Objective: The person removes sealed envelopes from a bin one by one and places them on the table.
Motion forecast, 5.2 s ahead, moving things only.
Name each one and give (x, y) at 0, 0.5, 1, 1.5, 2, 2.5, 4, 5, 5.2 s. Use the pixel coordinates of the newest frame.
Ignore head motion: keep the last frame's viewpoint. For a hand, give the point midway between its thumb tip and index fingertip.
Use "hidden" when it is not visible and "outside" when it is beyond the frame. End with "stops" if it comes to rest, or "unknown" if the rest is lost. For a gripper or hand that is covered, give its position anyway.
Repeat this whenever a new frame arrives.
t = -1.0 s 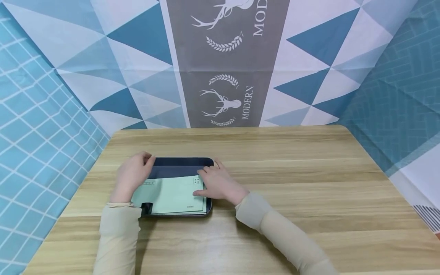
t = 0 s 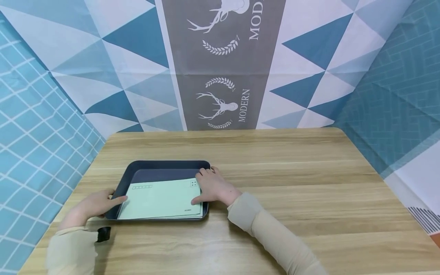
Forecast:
light green envelope: (162, 199) (161, 198) (160, 197) (162, 191) (167, 188) (168, 186) (173, 160) (185, 139) (185, 141)
right hand: (189, 191) (189, 186) (187, 184) (188, 168) (195, 164) (195, 168) (202, 158) (207, 145) (206, 145)

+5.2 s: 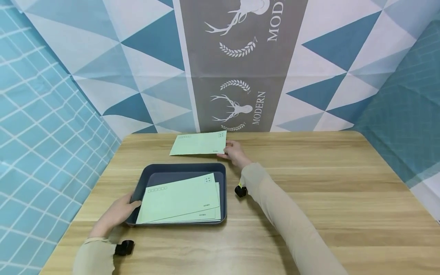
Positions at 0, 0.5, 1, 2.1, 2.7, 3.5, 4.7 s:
right hand: (220, 147) (219, 146) (218, 147) (218, 152) (216, 149) (212, 180) (207, 190)

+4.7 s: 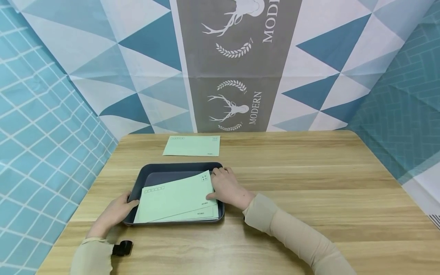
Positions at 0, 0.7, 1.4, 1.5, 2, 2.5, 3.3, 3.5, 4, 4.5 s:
light green envelope: (175, 197) (175, 197) (177, 194) (177, 193) (176, 189) (175, 187) (184, 172) (187, 168) (196, 158) (210, 143)
right hand: (204, 189) (208, 198) (207, 191) (207, 187) (208, 177) (209, 175) (215, 169) (218, 167) (227, 161) (239, 151)

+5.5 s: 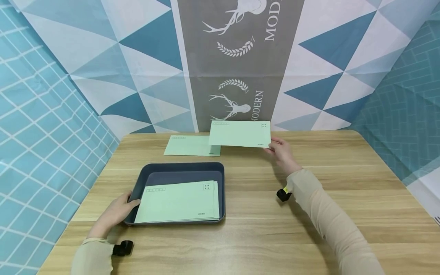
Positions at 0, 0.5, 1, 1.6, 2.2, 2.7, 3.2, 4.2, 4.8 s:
light green envelope: (240, 134) (248, 135) (250, 140) (250, 142) stops
right hand: (267, 142) (275, 142) (278, 145) (277, 146) (274, 147) (274, 147) (274, 147) (266, 142) (232, 154)

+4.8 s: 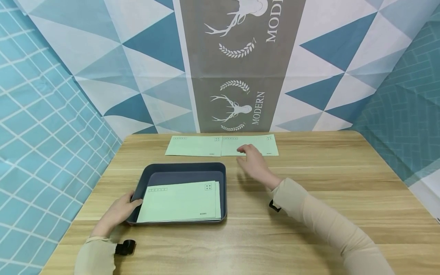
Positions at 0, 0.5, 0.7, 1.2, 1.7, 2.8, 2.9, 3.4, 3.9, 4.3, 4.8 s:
light green envelope: (178, 202) (178, 202) (178, 202) (178, 202) (179, 201) (179, 200) (179, 199) (179, 196) (178, 195) (179, 192) (181, 187)
right hand: (234, 154) (211, 176) (207, 182) (203, 191) (204, 194) (206, 190) (206, 191) (206, 189) (210, 194) (207, 189) (212, 183)

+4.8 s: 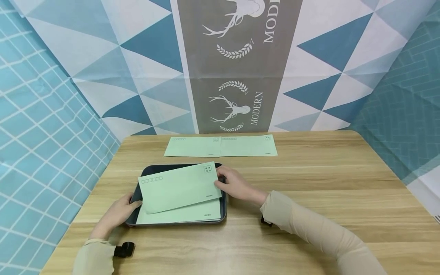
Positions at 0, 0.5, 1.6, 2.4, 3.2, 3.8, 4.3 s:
light green envelope: (180, 188) (181, 186) (197, 184) (211, 176) (242, 156) (270, 141) (285, 143)
right hand: (211, 183) (216, 175) (227, 170) (244, 160) (273, 146) (299, 141) (314, 143)

